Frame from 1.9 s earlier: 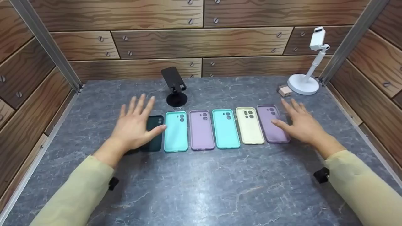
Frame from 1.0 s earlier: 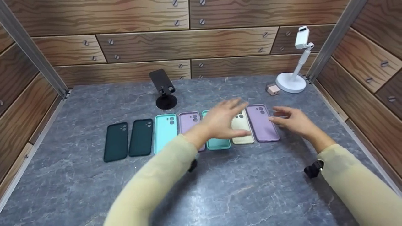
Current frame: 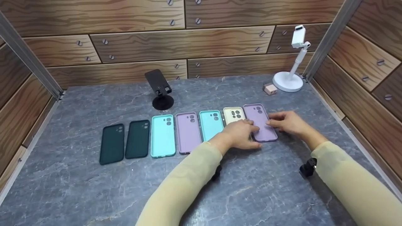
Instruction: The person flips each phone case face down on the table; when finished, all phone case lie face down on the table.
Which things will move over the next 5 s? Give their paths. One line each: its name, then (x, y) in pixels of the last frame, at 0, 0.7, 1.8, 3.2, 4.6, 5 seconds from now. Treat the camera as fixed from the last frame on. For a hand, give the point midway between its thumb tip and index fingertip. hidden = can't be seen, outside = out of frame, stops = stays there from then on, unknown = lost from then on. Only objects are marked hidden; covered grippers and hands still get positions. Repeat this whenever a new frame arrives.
left hand: (264, 140) (262, 142) (271, 123) (263, 119) (259, 122) (258, 123)
right hand: (270, 122) (273, 121) (272, 119) (263, 118) (268, 117) (269, 118)

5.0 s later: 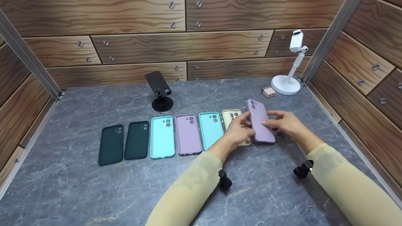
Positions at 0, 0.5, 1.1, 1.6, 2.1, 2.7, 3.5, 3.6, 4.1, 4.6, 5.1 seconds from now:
left hand: (257, 125) (257, 127) (257, 129) (257, 128) (243, 117) (231, 123) (233, 126) (233, 126) (233, 128) (232, 127) (237, 123)
right hand: (268, 120) (268, 121) (269, 123) (269, 124) (261, 119) (248, 126) (248, 129) (248, 129) (248, 129) (250, 125) (250, 124)

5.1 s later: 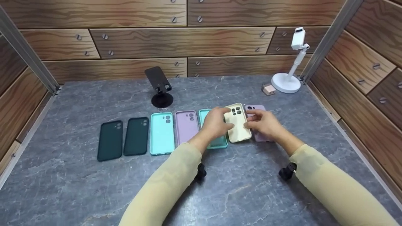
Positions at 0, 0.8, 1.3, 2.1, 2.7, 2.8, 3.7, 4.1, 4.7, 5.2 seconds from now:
cream phone case: (237, 122) (235, 119) (233, 120) (235, 115) (238, 113) (239, 114) (239, 120) (238, 123) stops
left hand: (237, 121) (244, 121) (241, 117) (238, 113) (237, 114) (237, 115) (235, 123) (234, 125) stops
right hand: (250, 121) (247, 117) (243, 117) (244, 116) (247, 115) (248, 115) (249, 119) (249, 121) stops

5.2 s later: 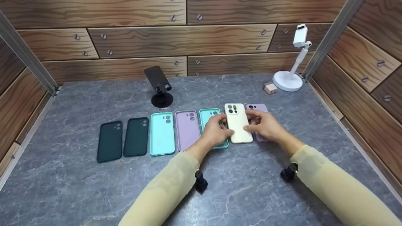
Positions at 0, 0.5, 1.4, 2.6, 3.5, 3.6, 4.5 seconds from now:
left hand: (236, 126) (236, 127) (213, 114) (210, 127) (211, 120) (211, 120) (219, 121)
right hand: (249, 123) (249, 124) (235, 119) (226, 127) (224, 127) (225, 127) (224, 116)

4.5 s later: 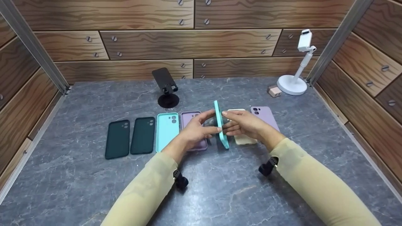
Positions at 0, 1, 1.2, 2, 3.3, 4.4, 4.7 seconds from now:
left hand: (224, 122) (228, 122) (229, 122) (228, 121) (216, 122) (216, 126) (216, 126)
right hand: (228, 117) (225, 118) (226, 118) (234, 113) (234, 120) (233, 125) (232, 125)

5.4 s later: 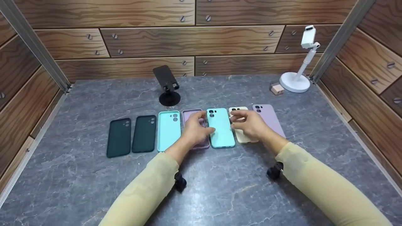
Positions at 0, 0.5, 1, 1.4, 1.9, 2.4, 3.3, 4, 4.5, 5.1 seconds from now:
left hand: (216, 123) (197, 117) (193, 122) (195, 125) (194, 126) (194, 126) (194, 122) (196, 118) (201, 118) (206, 120)
right hand: (236, 123) (221, 119) (210, 121) (208, 125) (208, 127) (208, 127) (207, 128) (206, 120) (206, 116) (204, 117)

